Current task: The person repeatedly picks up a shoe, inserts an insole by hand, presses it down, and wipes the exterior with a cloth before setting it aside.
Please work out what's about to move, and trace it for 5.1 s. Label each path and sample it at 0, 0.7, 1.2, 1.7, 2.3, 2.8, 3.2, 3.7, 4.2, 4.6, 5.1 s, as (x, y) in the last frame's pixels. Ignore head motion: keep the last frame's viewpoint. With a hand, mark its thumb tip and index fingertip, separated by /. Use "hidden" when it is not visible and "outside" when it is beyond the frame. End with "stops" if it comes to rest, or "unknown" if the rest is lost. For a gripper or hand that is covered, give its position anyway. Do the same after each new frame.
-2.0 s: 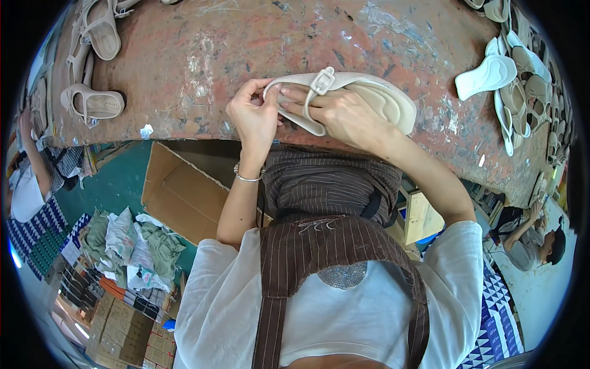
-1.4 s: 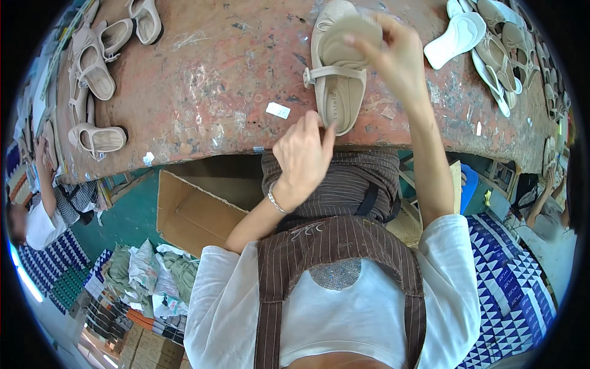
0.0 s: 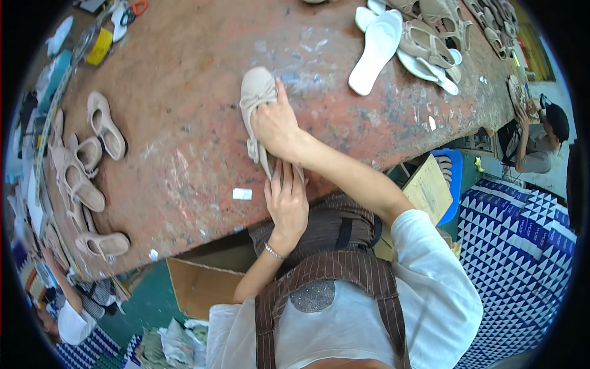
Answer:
beige strap shoe with bow: (265, 120) (90, 183) stops
beige strap shoe with bow: hidden outside (255, 158) (256, 170) (253, 175) (256, 169) (254, 145) (248, 135) (248, 125) (234, 130) (95, 175)
beige insole with white underside: (376, 51) (363, 76) (394, 114) (266, 175) (252, 179) (256, 175) (255, 152) (246, 136) hidden hidden hidden
left hand: (304, 182)/(294, 163) outside (206, 172)/(210, 161) (225, 195)/(200, 189) (218, 187)/(210, 186) (208, 188)/(208, 190) (290, 191)/(276, 185) (296, 180)/(282, 161) (291, 180)/(279, 165) (265, 190)/(250, 170) (283, 35)/(277, 15)
right hand: (266, 123)/(266, 119) (376, 72)/(381, 68) (395, 100)/(384, 84) (268, 183)/(252, 180) (251, 190)/(237, 184) (258, 187)/(248, 180) (267, 136)/(256, 120) (261, 145)/(247, 124) (248, 141)/(245, 126) (251, 142)/(239, 137) (408, 17)/(404, 20)

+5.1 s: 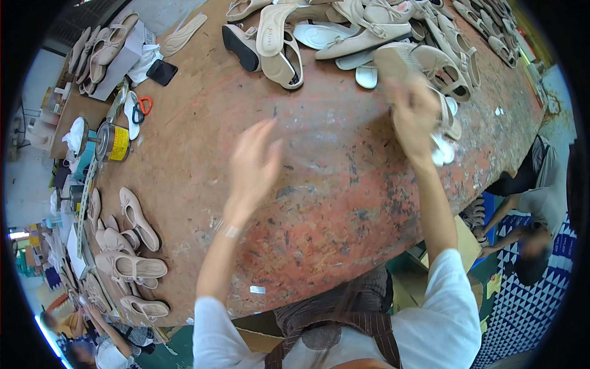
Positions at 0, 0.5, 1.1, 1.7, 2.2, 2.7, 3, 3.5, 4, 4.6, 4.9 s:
beige strap shoe with bow: (289, 63) (292, 114) (258, 265) (252, 260) (243, 267) (243, 269) (246, 267) (256, 264) (259, 243) (262, 240) (264, 241)
beige insole with white underside: (396, 72) (498, 77) (335, 244) (297, 246) (260, 256) (263, 257) (262, 253) (269, 241) (263, 231) (261, 237) (260, 239)
beige insole with white underside: (274, 42) (266, 108) (223, 229) stops
left hand: (271, 144)/(262, 121) (270, 160)/(266, 158) (230, 256)/(209, 244) (238, 272)/(217, 268) (245, 272)/(223, 263) (235, 264)/(231, 262) (230, 262)/(229, 262) (295, 287)/(285, 287) (308, 277)/(295, 261) (310, 277)/(301, 262) (306, 275)/(296, 263)
right hand: (398, 87)/(396, 90) (545, 123)/(540, 88) (349, 247)/(329, 226) (309, 251)/(286, 241) (265, 264)/(255, 262) (268, 265)/(246, 266) (268, 264)/(249, 262) (265, 221)/(264, 207) (274, 237)/(263, 225) (271, 237)/(264, 224) (271, 228)/(268, 216)

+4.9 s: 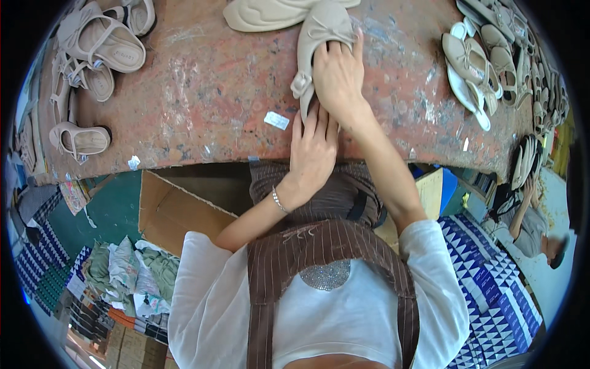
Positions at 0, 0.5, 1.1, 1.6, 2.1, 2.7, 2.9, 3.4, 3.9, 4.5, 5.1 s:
beige strap shoe with bow: (323, 63) (309, 59) hidden hidden hidden hidden hidden hidden hidden hidden hidden
beige strap shoe with bow: hidden hidden hidden outside (300, 103) (292, 107) (291, 109) (294, 112) (325, 74) (330, 72) (332, 66)
beige insole with white underside: (277, 11) (277, 11) (425, 27) (460, 97) (371, 112) (307, 106) (308, 108) (309, 108) (334, 97) (335, 72) hidden
left hand: (330, 133)/(327, 114) (327, 121)/(322, 111) unknown
right hand: (323, 60)/(324, 47) (321, 35)/(306, 23) (444, 48)/(445, 21) (476, 93)/(457, 68) (371, 126)/(364, 108) (294, 117)/(285, 108) (293, 117)/(280, 108) (305, 124)/(288, 110) (350, 110)/(348, 96) (330, 89)/(328, 66) (315, 70)/(320, 59)

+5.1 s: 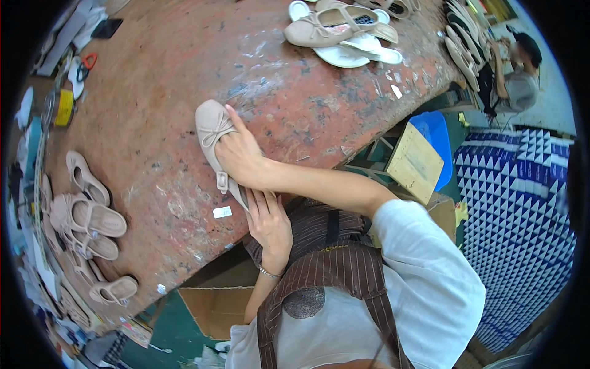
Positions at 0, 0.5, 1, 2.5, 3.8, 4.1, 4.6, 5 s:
beige strap shoe with bow: (224, 152) (82, 223) (94, 214) hidden hidden hidden hidden hidden
beige strap shoe with bow: (330, 26) (330, 26) (315, 21) (219, 198) (230, 196) (229, 193) (227, 176) (226, 158)
beige insole with white underside: (380, 32) (380, 32) (355, 18) (325, 129) (233, 193) (233, 190) (224, 176) (222, 162)
left hand: (275, 200)/(264, 187) (104, 203)/(85, 204) (305, 54)/(298, 49) (169, 215)/(159, 213) (199, 216)/(198, 214) (195, 216)/(196, 217) (264, 210)/(250, 214) (274, 199)/(256, 183)
right hand: (225, 157)/(223, 145) (387, 48)/(380, 41) (368, 22)/(367, 21) (316, 100)/(306, 106) (235, 209)/(213, 214) (239, 207)/(223, 208) (217, 143)/(208, 121) (234, 171)/(215, 160)

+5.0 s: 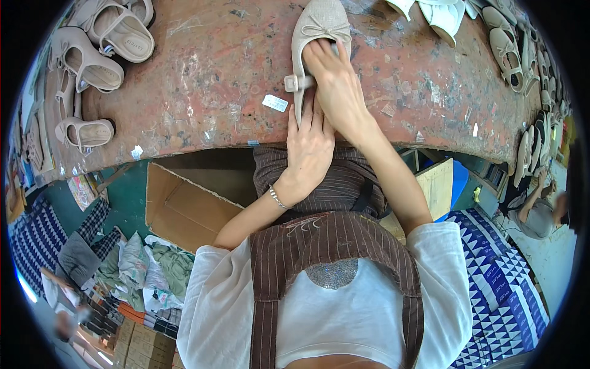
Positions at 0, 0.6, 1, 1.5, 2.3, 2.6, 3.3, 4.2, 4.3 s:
beige strap shoe with bow: (318, 57) (315, 58) (314, 55) (81, 36) (94, 33) stops
bunch of white insoles: (433, 14) (433, 14) (433, 14) outside (505, 96) (492, 126) stops
left hand: (327, 128)/(323, 102) (328, 129)/(327, 101) (327, 120)/(325, 96) (114, 59)/(96, 45) (273, 80)/(271, 57) (262, 94)/(258, 73) unknown
right hand: (317, 73)/(307, 50) (319, 82)/(318, 54) (316, 49)/(320, 50) (379, 7)/outside (480, 131)/(488, 107) (500, 141)/(506, 127) (528, 47)/(520, 44) (478, 10)/outside outside

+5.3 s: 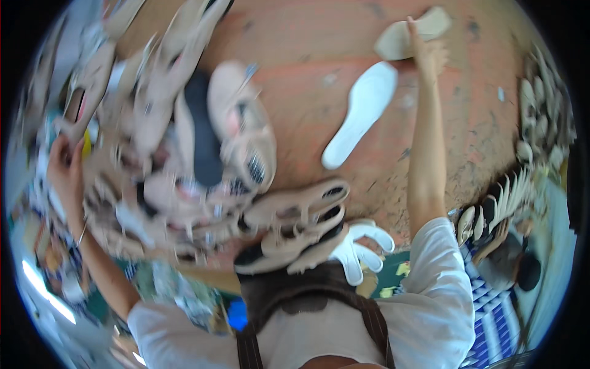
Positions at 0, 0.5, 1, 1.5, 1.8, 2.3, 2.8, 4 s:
beige insole with white underside: (412, 34) (399, 210) (285, 267) (299, 289) (295, 283) (265, 261) (239, 247) (243, 239)
beige strap shoe with bow: (88, 90) (190, 251) hidden hidden hidden hidden hidden hidden
beige strap shoe with bow: (277, 254) (277, 254) (277, 254) (271, 245) (228, 265) (234, 249) (233, 250) (239, 246)
left hand: (79, 143)/(71, 136) (194, 265)/(176, 258) (170, 241)/(174, 231) (258, 250)/(250, 233) (224, 273)/(224, 264) (217, 265)/(213, 261) (218, 254)/(207, 247) (239, 261)/(234, 263)
right hand: (409, 25)/(445, 43) (396, 226)/(384, 193) (275, 286)/(265, 256) (306, 303)/(296, 284) (300, 296)/(289, 280) (255, 270)/(248, 268) (230, 260)/(226, 257) (243, 247)/(247, 240)

